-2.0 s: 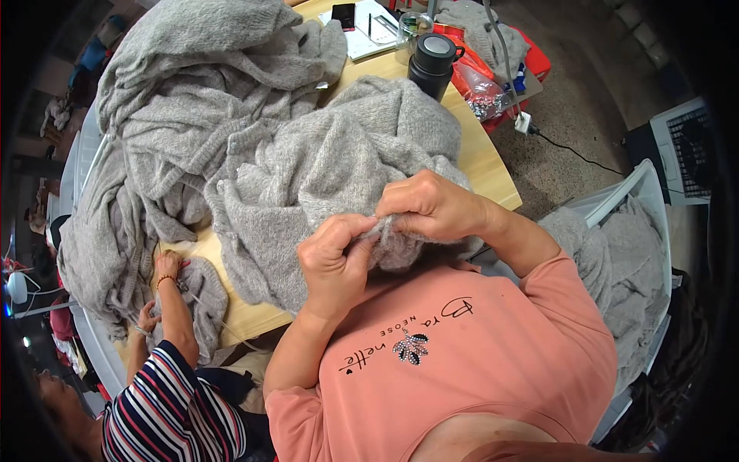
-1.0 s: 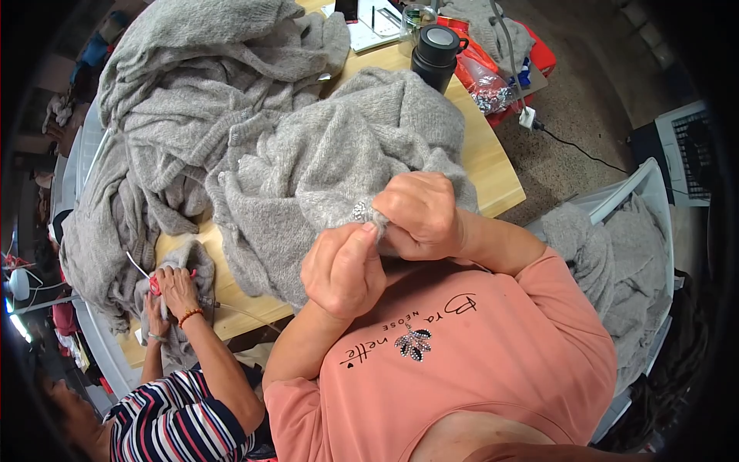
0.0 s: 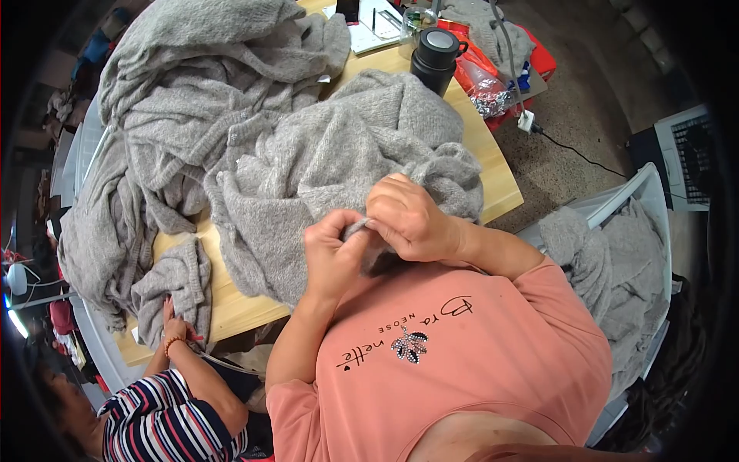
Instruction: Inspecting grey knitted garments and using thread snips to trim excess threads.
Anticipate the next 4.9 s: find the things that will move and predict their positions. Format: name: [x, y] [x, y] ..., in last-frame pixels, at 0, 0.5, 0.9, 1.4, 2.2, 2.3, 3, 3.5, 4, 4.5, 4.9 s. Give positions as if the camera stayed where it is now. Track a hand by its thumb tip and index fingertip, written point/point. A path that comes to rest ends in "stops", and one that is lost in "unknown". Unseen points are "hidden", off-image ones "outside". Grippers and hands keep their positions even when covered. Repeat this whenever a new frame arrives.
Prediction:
grey knitted cardigan: [364, 176] [367, 184] [359, 184] [354, 189] [354, 177] [354, 177] [351, 175] [352, 176] [353, 176] [359, 177] [368, 171]
left hand: [366, 225]/[365, 227] [307, 214]/[310, 212] [333, 203]/[334, 198] [261, 203]/[263, 195] [378, 221]/[381, 215] [375, 219]/[380, 213] [358, 224]/[354, 213] [363, 232]/[365, 226] [346, 212]/[350, 203] [366, 199]/[364, 200] [375, 213]/[374, 211]
right hand: [375, 221]/[378, 218] [436, 182]/[431, 171] [464, 192]/[463, 180] [440, 203]/[434, 193] [403, 236]/[398, 230] [401, 232]/[397, 225] [382, 218]/[368, 209] [391, 228]/[382, 222] [400, 199]/[395, 183] [415, 175]/[404, 162] [388, 212]/[389, 206]

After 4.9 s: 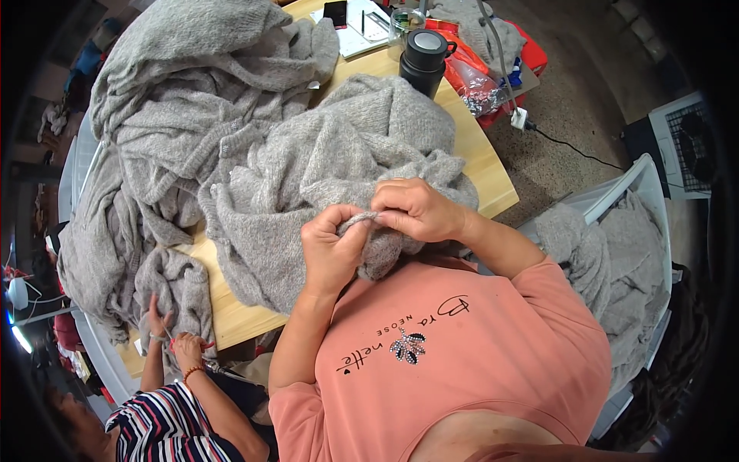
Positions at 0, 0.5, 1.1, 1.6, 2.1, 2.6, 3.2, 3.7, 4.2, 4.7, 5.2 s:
grey knitted cardigan: [360, 179] [368, 182] [370, 191] [364, 192] [354, 183] [350, 183] stops
left hand: [368, 220]/[367, 219] [381, 240]/[382, 237] [305, 224]/[310, 225] [287, 222]/[292, 219] [363, 215]/[367, 215] [363, 220]/[364, 228] [359, 227]/[360, 216] [348, 228]/[347, 216] [345, 228]/[350, 221] [342, 231]/[349, 226] [350, 235]/[354, 234]
right hand: [381, 219]/[382, 214] [378, 228]/[382, 226] [440, 185]/[430, 175] [433, 189]/[422, 179] [390, 240]/[377, 234] [396, 238]/[387, 232] [383, 237]/[376, 226] [369, 223]/[361, 217] [369, 229]/[369, 219] [376, 226]/[368, 220] [378, 232]/[381, 229]

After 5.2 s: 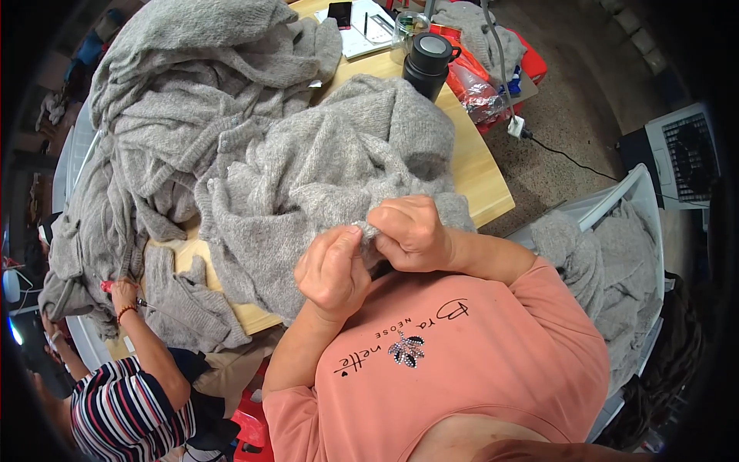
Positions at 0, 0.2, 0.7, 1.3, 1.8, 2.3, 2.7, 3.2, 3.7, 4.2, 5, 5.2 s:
grey knitted cardigan: [349, 182] [348, 184] [353, 195] [416, 163] [524, 279] [532, 322] [532, 360] [515, 338] [581, 369] [576, 311] stops
grey knitted cardigan: [247, 248] [247, 248] [247, 248] [247, 248] [247, 248] [247, 248] hidden hidden hidden hidden [277, 269] [242, 267]
left hand: [351, 234]/[355, 232] [353, 242]/[360, 236] [371, 263]/[380, 233] [510, 225]/[566, 174] [504, 409]/[516, 409] [517, 305]/[532, 301] [623, 373]/[636, 371] [539, 337]/[558, 329] [585, 371]/[602, 365] [547, 328]/[556, 318] [272, 271]/[246, 258] [240, 273]/[229, 267]
right hand: [378, 232]/[382, 228] [373, 233]/[376, 226] [421, 265]/[414, 260] [428, 348]/[437, 326] [545, 331]/[555, 322] [579, 375]/[581, 372] [565, 360]/[565, 363] [546, 385]/[552, 378] [581, 393]/[590, 397] [554, 384]/[560, 385] [454, 278]/[457, 256] [333, 303]/[319, 272]

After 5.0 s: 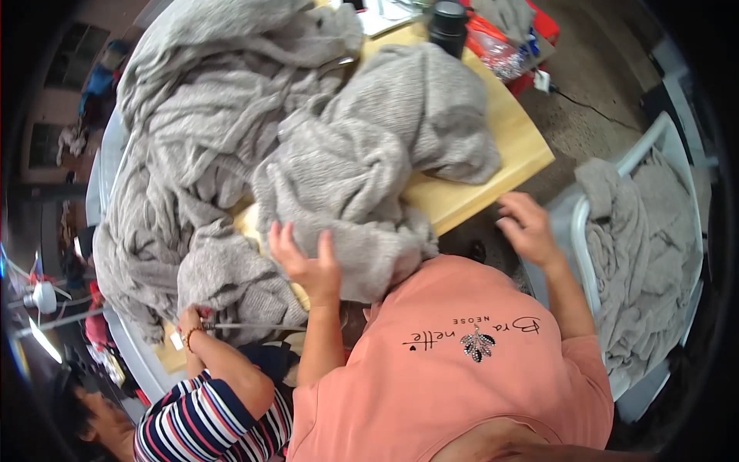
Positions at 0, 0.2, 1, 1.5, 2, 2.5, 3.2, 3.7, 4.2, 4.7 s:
grey knitted cardigan: [341, 202] [315, 211] [370, 187] [371, 184] [352, 182] [398, 160] [386, 176] [370, 186] [383, 163] [381, 160]
left hand: [327, 233]/[299, 221] [292, 245]/[280, 241] [293, 275]/[291, 258] [365, 266]/[354, 246] [411, 243]/[386, 222] [321, 227]/[303, 213] [337, 244]/[333, 237] [368, 233]/[363, 229] [402, 219]/[399, 213] [345, 216]/[347, 208]
right hand: [508, 225]/[508, 202] [391, 260]/[375, 228] [504, 141]/[494, 131] [415, 252]/[409, 248] [415, 239]/[383, 173] [468, 109]/[474, 88] [466, 137]/[447, 116] [432, 241]/[427, 234] [413, 221]/[404, 212] [426, 194]/[418, 185]

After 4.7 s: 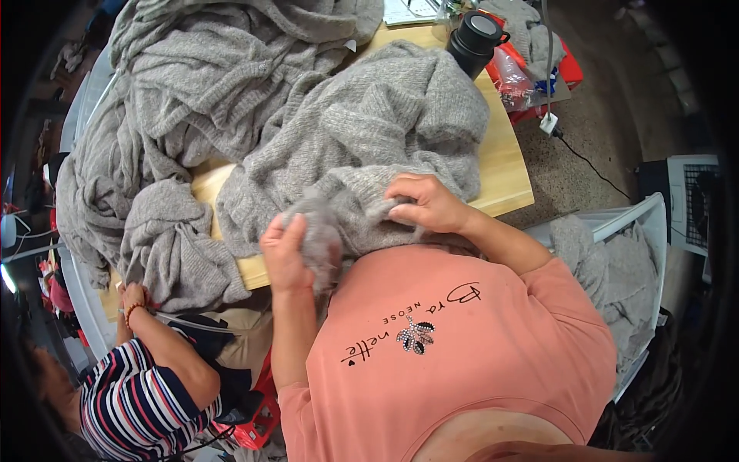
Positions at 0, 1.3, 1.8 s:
left hand: [302, 216]/[306, 208] [355, 222]/[352, 206] [337, 228]/[329, 209]
right hand: [392, 212]/[387, 200] [383, 222]/[356, 209] [408, 216]/[389, 198]

